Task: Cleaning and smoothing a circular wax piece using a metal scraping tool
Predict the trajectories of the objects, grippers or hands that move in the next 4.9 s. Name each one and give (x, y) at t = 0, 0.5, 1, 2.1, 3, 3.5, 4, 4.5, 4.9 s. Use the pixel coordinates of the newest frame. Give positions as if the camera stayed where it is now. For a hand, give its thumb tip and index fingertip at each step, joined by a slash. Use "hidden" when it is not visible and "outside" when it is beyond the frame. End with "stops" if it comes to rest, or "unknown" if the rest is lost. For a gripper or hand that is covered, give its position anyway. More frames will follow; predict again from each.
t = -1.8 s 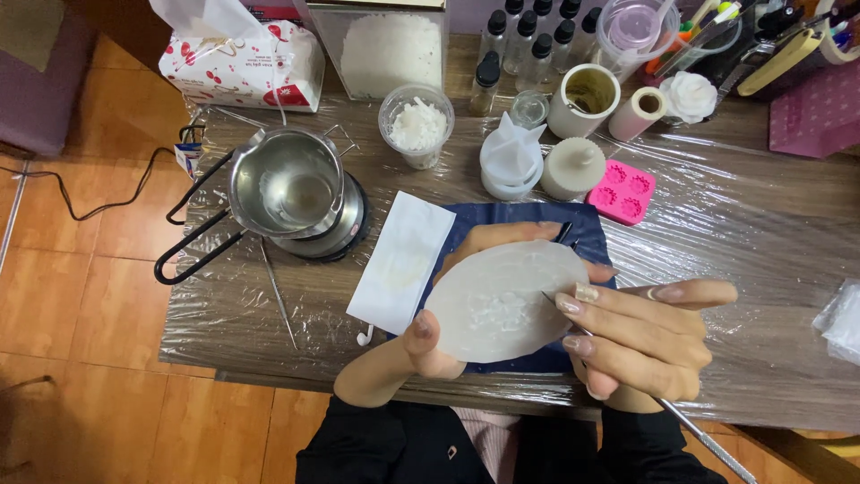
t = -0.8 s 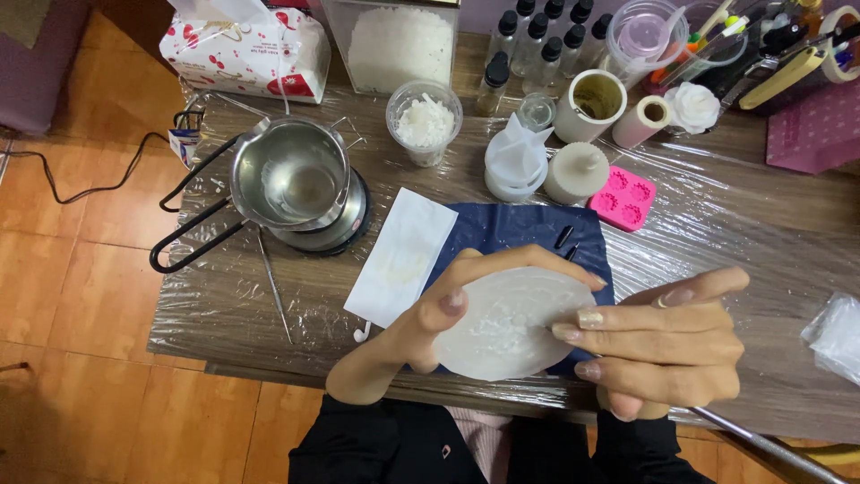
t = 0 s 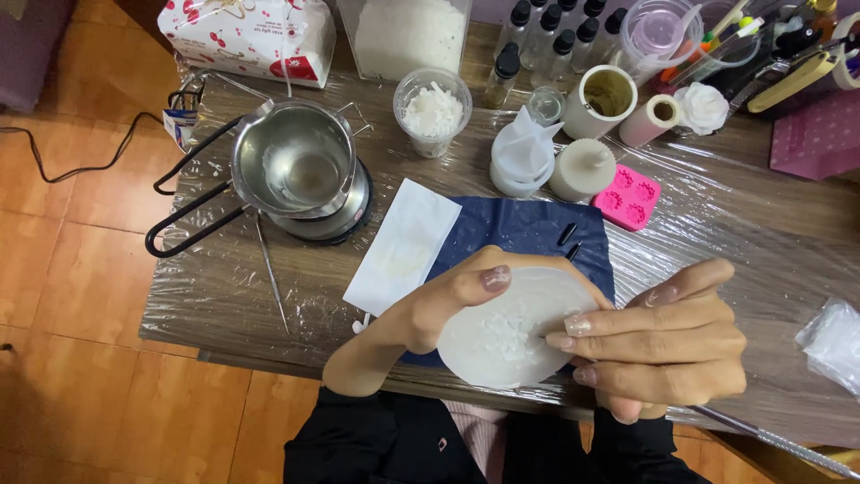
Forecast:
round white wax piece: (515, 328) (513, 326) (515, 325) (517, 318) (516, 316) (552, 275) (579, 263) (557, 263) (560, 268)
long metal scraping tool: (699, 409) (700, 408) (702, 406) (689, 398) (681, 395) (764, 245) (741, 359) (723, 369) (726, 380)
left hand: (511, 275)/(599, 313) (515, 273)/(602, 309) (517, 270)/(593, 314) (513, 259)/(571, 306) (512, 260)/(561, 313) (523, 267)/(584, 235) (569, 327)/(574, 200) (589, 297)/(567, 197) (592, 305)/(570, 214)
right hand: (624, 405)/(582, 381) (626, 403)/(588, 381) (630, 396)/(587, 378) (623, 396)/(582, 369) (610, 396)/(569, 363) (714, 293)/(675, 276) (666, 332)/(639, 309) (632, 335)/(592, 302) (631, 346)/(599, 311)

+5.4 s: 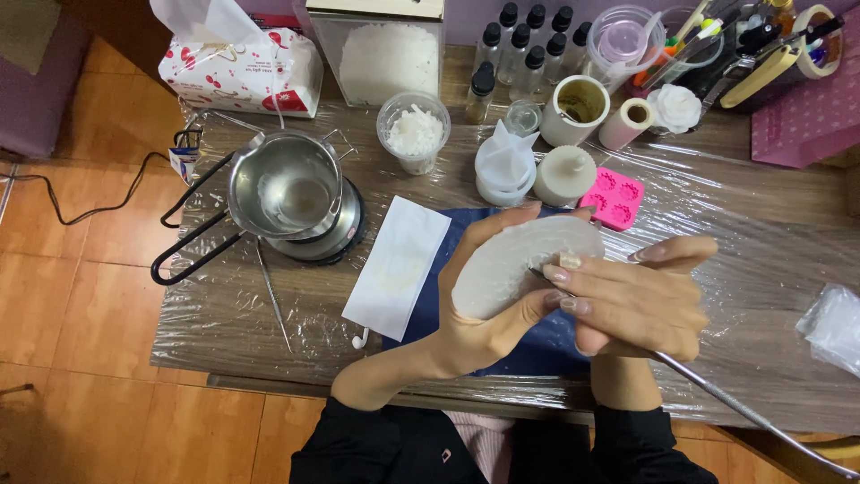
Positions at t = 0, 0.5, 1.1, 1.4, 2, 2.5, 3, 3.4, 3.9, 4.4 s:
round white wax piece: (525, 268) (527, 268) (525, 245) (539, 237) (533, 243) (526, 268) (534, 277) (532, 277) (526, 273) (509, 247)
long metal scraping tool: (679, 368) (666, 372) (642, 314) (686, 268) (689, 317) (675, 340) (671, 351) (655, 352) (640, 356) (603, 327)
left hand: (555, 298)/(527, 218) (555, 295)/(525, 216) (532, 278)/(502, 186) (529, 265)/(505, 177) (553, 281)/(527, 181) (552, 304)/(526, 215) (553, 308)/(530, 240) (546, 308)/(523, 255) (538, 300)/(503, 255) (525, 296)/(480, 255)
right hand: (589, 341)/(559, 304) (584, 338)/(555, 296) (577, 299)/(557, 272) (600, 273)/(571, 247) (625, 313)/(602, 284) (608, 345)/(577, 320) (605, 363)/(565, 325) (601, 368)/(564, 335) (583, 356)/(563, 323) (553, 319)/(538, 299)

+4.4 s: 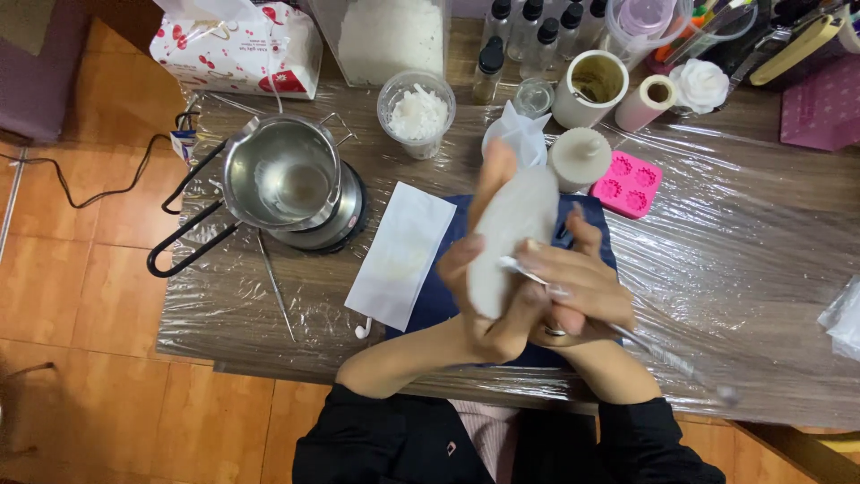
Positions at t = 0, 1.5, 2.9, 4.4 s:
round white wax piece: (513, 242) (533, 249) (540, 256) (541, 253)
long metal scraping tool: (614, 327) (678, 352) (649, 379) (690, 347)
left hand: (531, 294)/(482, 251) (538, 293)/(488, 196) (543, 274)/(503, 222) (472, 272)/(553, 169)
right hand: (561, 318)/(544, 295) (608, 339)/(589, 314) (576, 336)/(570, 299) (618, 327)/(587, 294)

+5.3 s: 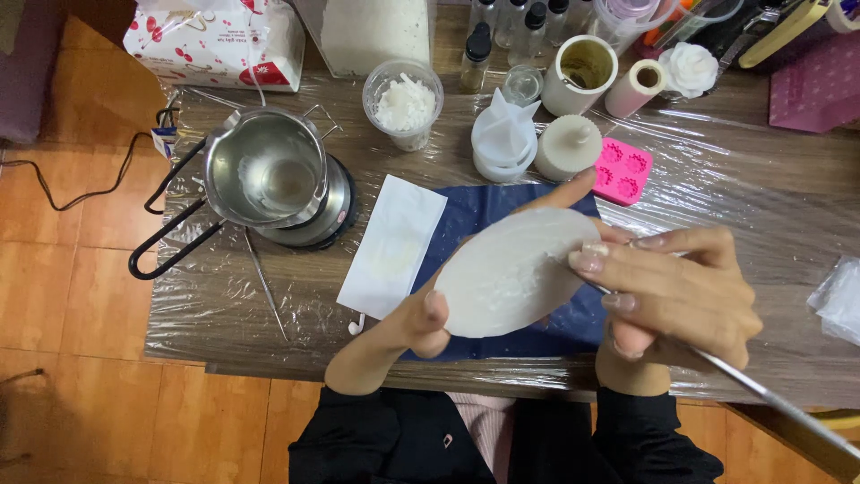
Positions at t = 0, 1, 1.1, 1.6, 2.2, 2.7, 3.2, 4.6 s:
round white wax piece: (516, 273) (509, 280) (503, 279) (504, 294) (512, 285) (521, 292) (512, 309) (503, 277)
long metal scraping tool: (712, 360) (704, 382) (694, 376) (653, 374) (654, 373) (670, 381) (687, 399) (696, 370)
left hand: (441, 298)/(499, 235) (428, 338)/(506, 221) (416, 339)/(486, 210) (418, 369)/(485, 239) (430, 343)/(511, 217) (436, 324)/(538, 228) (411, 304)/(566, 250) (421, 261)/(549, 203)
right hand: (628, 342)/(610, 307) (659, 362)/(650, 337) (642, 371)/(651, 335) (603, 377)/(591, 334) (594, 363)/(589, 324) (609, 373)/(598, 328) (605, 378)/(604, 345) (615, 365)/(593, 324)

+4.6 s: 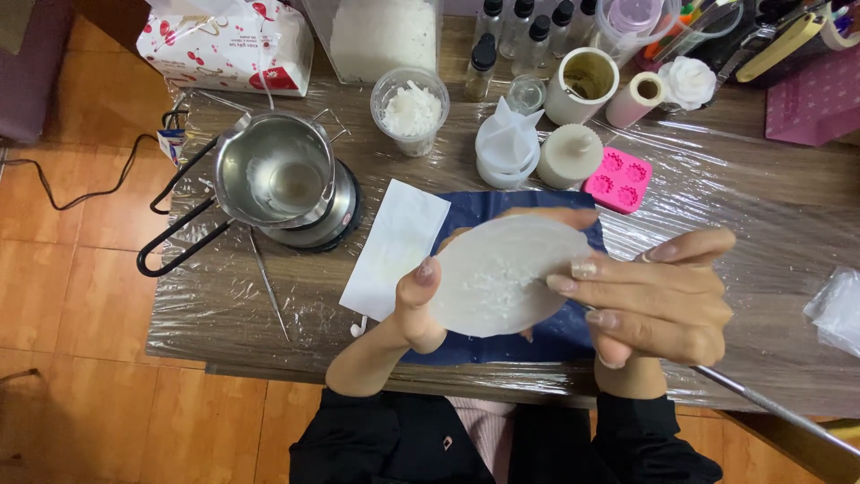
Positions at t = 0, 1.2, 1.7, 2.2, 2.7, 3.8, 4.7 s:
round white wax piece: (509, 276) (505, 284) (505, 267) (486, 279) (490, 282) (516, 300) (531, 308)
long metal scraping tool: (696, 367) (678, 365) (697, 311) (651, 376) (638, 379) (656, 383) (658, 398)
left hand: (432, 258)/(553, 206) (461, 238)/(537, 260) (443, 243)/(522, 219) (405, 307)/(542, 203) (415, 325)/(528, 210) (525, 391)/(472, 243) (543, 389)/(498, 267)
right hand: (618, 361)/(596, 323) (598, 366)/(567, 336) (614, 308)/(583, 316) (593, 364)/(583, 332) (583, 366)/(580, 331) (592, 381)/(583, 332) (588, 385)/(590, 344)

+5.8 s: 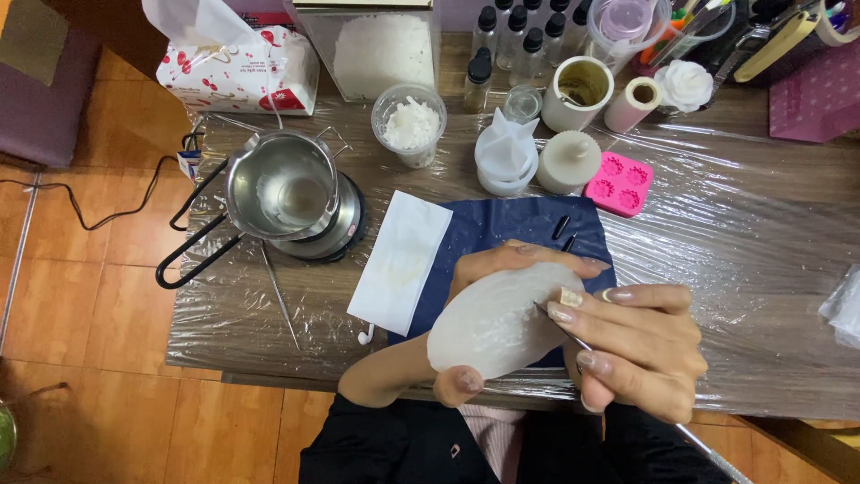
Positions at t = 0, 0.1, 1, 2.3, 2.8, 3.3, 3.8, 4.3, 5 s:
round white wax piece: (505, 321) (506, 322) (502, 327) (509, 320) (493, 330) (489, 340) (505, 250) (497, 269) (510, 292)
long metal scraping tool: (650, 403) (651, 404) (649, 410) (650, 403) (688, 396) (691, 383) (717, 311) (688, 373) (694, 394)
left hand: (477, 376)/(528, 265) (475, 376)/(531, 265) (428, 374)/(548, 268) (435, 319)/(576, 271) (429, 307)/(572, 287) (454, 298)/(572, 314) (420, 199)/(535, 164) (427, 270)/(518, 246) (438, 286)/(527, 285)
right hand: (595, 409)/(588, 361) (598, 412)/(593, 365) (604, 418)/(605, 378) (601, 402)/(594, 361) (616, 389)/(597, 360) (610, 382)/(588, 368) (611, 292)/(577, 281) (588, 369)/(571, 332) (614, 387)/(589, 347)

